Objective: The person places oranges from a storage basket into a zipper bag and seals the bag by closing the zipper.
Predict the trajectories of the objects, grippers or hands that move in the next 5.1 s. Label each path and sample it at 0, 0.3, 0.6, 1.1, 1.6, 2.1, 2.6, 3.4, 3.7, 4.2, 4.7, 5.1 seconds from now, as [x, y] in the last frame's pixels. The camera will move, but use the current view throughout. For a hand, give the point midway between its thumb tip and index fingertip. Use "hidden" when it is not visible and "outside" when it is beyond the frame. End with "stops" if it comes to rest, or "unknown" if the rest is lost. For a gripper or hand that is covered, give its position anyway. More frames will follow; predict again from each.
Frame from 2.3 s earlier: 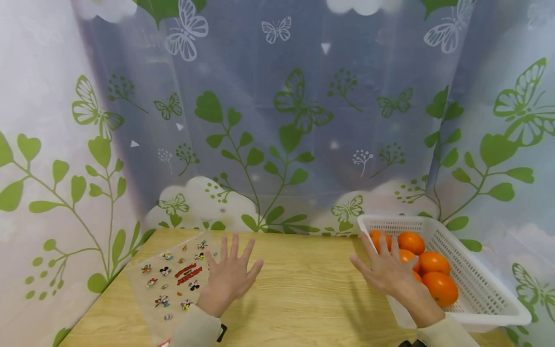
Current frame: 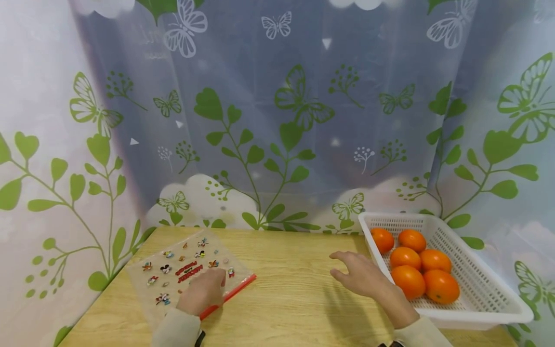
clear cartoon-print zipper bag with red zipper: [186, 280] [185, 279] [186, 278] [195, 278] [210, 279] [222, 281] [231, 281] [241, 283] [247, 282] [254, 281] [256, 275] [259, 272]
left hand: [225, 289] [222, 293] [223, 290] [233, 282] [248, 276] [262, 276] [271, 277] [282, 278] [285, 276] [289, 271] [289, 270] [290, 264]
right hand: [327, 261] [326, 262] [326, 262] [324, 263] [318, 264] [312, 267] [308, 269] [299, 269] [296, 271] [297, 272] [299, 273] [300, 276]

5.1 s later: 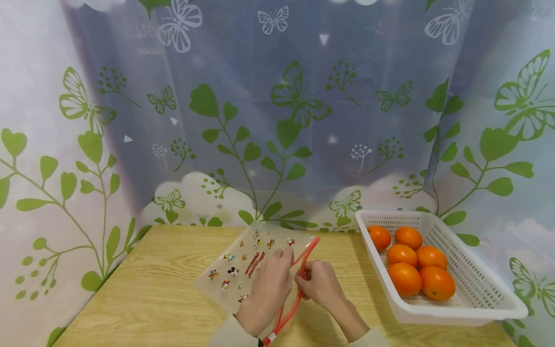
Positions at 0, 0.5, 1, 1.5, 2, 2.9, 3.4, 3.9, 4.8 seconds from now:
clear cartoon-print zipper bag with red zipper: [256, 271] [254, 267] [252, 265] [253, 265] [264, 264] [259, 266] [261, 272] [265, 282] [267, 288]
left hand: [287, 263] [283, 255] [280, 250] [289, 256] [280, 258] [272, 248] [281, 258] [285, 259] [292, 268]
right hand: [297, 275] [301, 276] [303, 276] [297, 270] [294, 264] [306, 270] [303, 269] [306, 257] [310, 257]

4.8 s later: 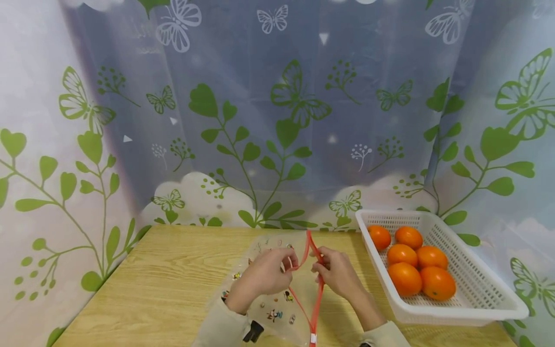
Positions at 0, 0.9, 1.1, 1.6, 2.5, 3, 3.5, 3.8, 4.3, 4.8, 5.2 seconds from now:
clear cartoon-print zipper bag with red zipper: [267, 288] [269, 291] [269, 291] [270, 290] [273, 288] stops
left hand: [292, 268] [299, 264] [300, 262] [300, 261] [297, 259] [298, 258] [298, 251] stops
right hand: [309, 257] [310, 258] [310, 259] [313, 260] [317, 262] [316, 259] [318, 252] [321, 253] [323, 256] [324, 253] [325, 251]

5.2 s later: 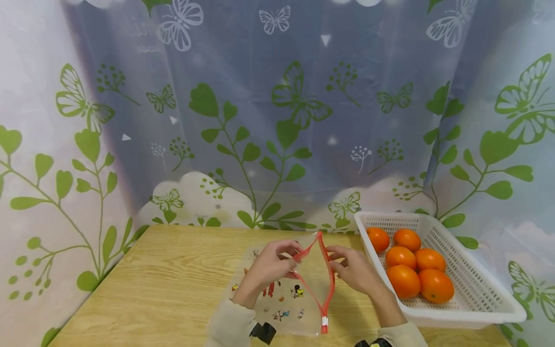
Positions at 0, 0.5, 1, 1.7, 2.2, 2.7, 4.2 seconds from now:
right hand: [324, 252] [326, 250] [335, 244] [349, 242] [361, 242] [372, 244] [389, 260]

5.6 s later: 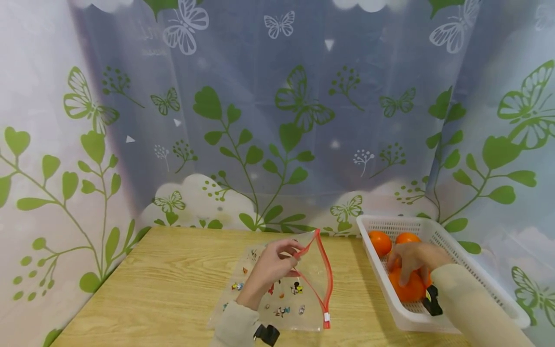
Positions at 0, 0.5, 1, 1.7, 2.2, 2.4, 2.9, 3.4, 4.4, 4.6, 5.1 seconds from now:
orange: hidden hidden [406, 283] [405, 271] [404, 266] [403, 264] [397, 257] [382, 251] [353, 253] [349, 255] [336, 260]

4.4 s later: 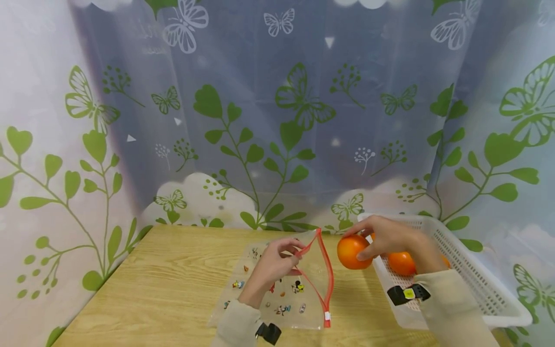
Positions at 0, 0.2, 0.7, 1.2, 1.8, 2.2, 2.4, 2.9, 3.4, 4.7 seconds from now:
clear cartoon-print zipper bag with red zipper: [276, 284] [276, 285] [276, 284] [276, 283] [274, 282] [275, 281] [274, 281] [276, 278] [275, 276] [281, 274]
orange: [354, 252] [350, 254] [337, 258] [328, 265] [322, 268] [321, 268] [319, 270] [321, 273] [312, 273] [273, 279]
left hand: [303, 247] [303, 247] [303, 248] [302, 247] [300, 245] [299, 244] [299, 244] [298, 240] [297, 239] [294, 235]
right hand: [346, 245] [340, 246] [330, 251] [322, 257] [316, 260] [315, 261] [313, 263] [314, 264] [313, 263] [362, 241]

